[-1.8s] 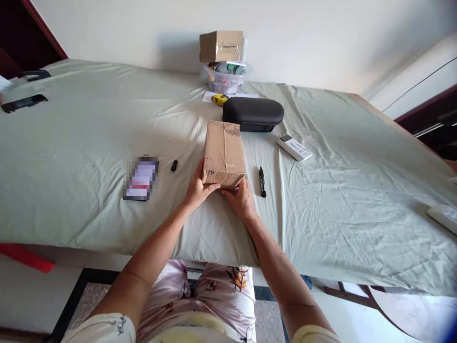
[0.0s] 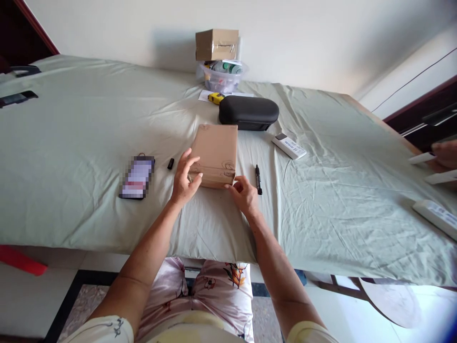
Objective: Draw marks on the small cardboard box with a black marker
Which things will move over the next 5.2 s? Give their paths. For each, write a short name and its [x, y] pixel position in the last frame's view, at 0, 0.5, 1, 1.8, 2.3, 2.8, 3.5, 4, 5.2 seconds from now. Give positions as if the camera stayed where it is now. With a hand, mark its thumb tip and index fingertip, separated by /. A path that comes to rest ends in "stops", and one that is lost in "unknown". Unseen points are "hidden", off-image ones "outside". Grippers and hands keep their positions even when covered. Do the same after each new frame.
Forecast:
small cardboard box with scribbles: [215, 156] [222, 158] [218, 161] [225, 159] [225, 166] [220, 156] [222, 154] [221, 158] [209, 159]
left hand: [201, 171]/[199, 160] [216, 180]/[209, 171] [209, 177]/[203, 168] [222, 190]/[217, 175] [206, 180]/[209, 174] [195, 167]/[189, 159] [201, 174]/[189, 160] [216, 178]/[183, 158] [202, 168]/[206, 165]
right hand: [224, 184]/[231, 184] [222, 183]/[241, 167] [230, 183]/[234, 173] [222, 187]/[219, 181] [257, 171]/[259, 170] [245, 174]/[247, 175] [237, 180]/[243, 179] [221, 180]/[242, 177] [216, 193]/[251, 163]

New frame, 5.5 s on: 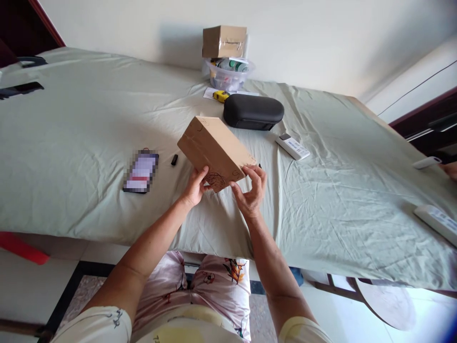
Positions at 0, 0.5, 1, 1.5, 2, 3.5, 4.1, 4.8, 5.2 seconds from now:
small cardboard box with scribbles: [216, 153] [219, 150] [219, 152] [224, 154] [227, 153] [214, 151] [218, 158] [230, 157] [237, 163]
left hand: [208, 166]/[208, 162] [211, 167]/[186, 154] unknown
right hand: [230, 182]/[242, 166] [219, 186]/[221, 180] [225, 182]/[227, 177] [249, 183]/[246, 166] [260, 182]/[254, 163] [226, 182]/[229, 168] [215, 193]/[220, 186] [231, 182]/[233, 172] [242, 179]/[247, 167]

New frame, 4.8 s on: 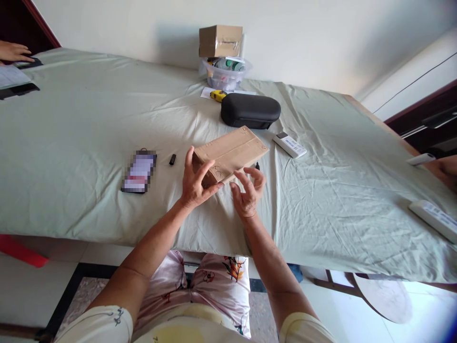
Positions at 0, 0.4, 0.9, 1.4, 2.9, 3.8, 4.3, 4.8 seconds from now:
small cardboard box with scribbles: [228, 155] [235, 162] [222, 165] [214, 157] [219, 149] [225, 153] stops
left hand: [224, 188]/[214, 161] [221, 190]/[215, 166] [194, 170]/[192, 151] [171, 157]/[172, 143] [209, 170]/[188, 149] [196, 162]/[192, 152] [202, 164]/[196, 149] [200, 162]/[198, 153]
right hand: [229, 181]/[231, 171] [240, 177]/[245, 165] [262, 169]/[252, 165] unknown

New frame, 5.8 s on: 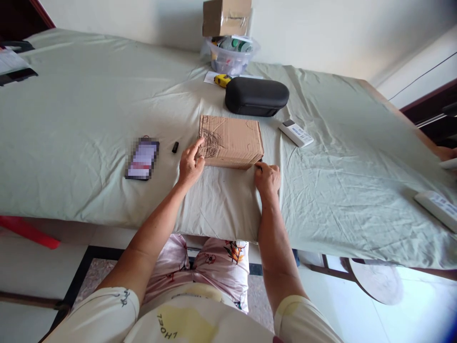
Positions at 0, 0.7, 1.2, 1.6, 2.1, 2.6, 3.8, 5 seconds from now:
black marker: hidden [258, 167] [219, 173] [213, 174] [282, 156] [260, 169] [271, 173] [271, 173]
left hand: [204, 155]/[203, 140] [205, 151]/[206, 142] [206, 153]/[206, 139] [195, 147]/[207, 139] [203, 150]/[207, 139] [205, 153]/[207, 139] [207, 152]/[204, 140] [211, 155]/[202, 141]
right hand: [259, 169]/[254, 164] [251, 169]/[254, 164] [216, 178]/[212, 171] [211, 177]/[207, 171] [271, 158]/[275, 150] [252, 168]/[256, 163] [241, 164]/[250, 156] [256, 158]/[251, 158]

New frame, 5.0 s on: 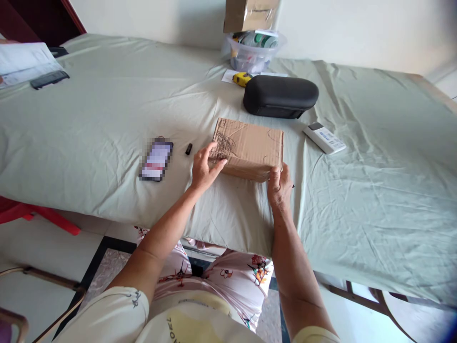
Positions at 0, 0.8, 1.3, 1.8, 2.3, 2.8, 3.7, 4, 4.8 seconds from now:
left hand: [225, 160]/[216, 144] [237, 166]/[217, 151] [238, 166]/[216, 151] [233, 162]/[213, 147] [223, 155]/[206, 136] [239, 174]/[236, 154] [222, 161]/[227, 151] [218, 157]/[222, 146] [220, 172]/[215, 166]
right hand: [275, 166]/[269, 165] [253, 170]/[277, 157] [250, 169]/[276, 158] [267, 170]/[279, 157] [260, 176]/[260, 168] [246, 174]/[243, 167] [272, 167]/[269, 166] [261, 169]/[262, 172] [247, 175]/[254, 177]

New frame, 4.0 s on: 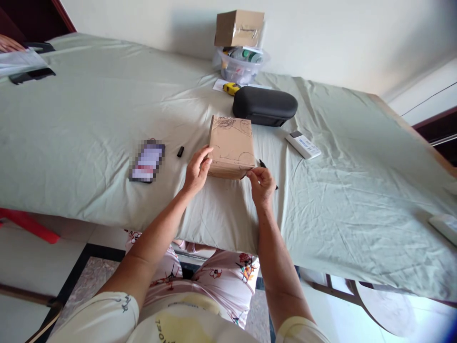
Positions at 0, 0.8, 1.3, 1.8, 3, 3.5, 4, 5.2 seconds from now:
left hand: [209, 159]/[213, 149] [211, 174]/[206, 169] [224, 174]/[208, 164] [216, 172]/[208, 165] [211, 172]/[209, 170] [216, 170]/[204, 168] [216, 170]/[208, 167] [215, 168]/[208, 167]
right hand: [249, 171]/[250, 174] [237, 177]/[243, 179] [229, 174]/[245, 176] [239, 177]/[243, 179] [236, 180]/[243, 185] [236, 177]/[243, 184] [237, 176]/[241, 182] [238, 176]/[244, 184]

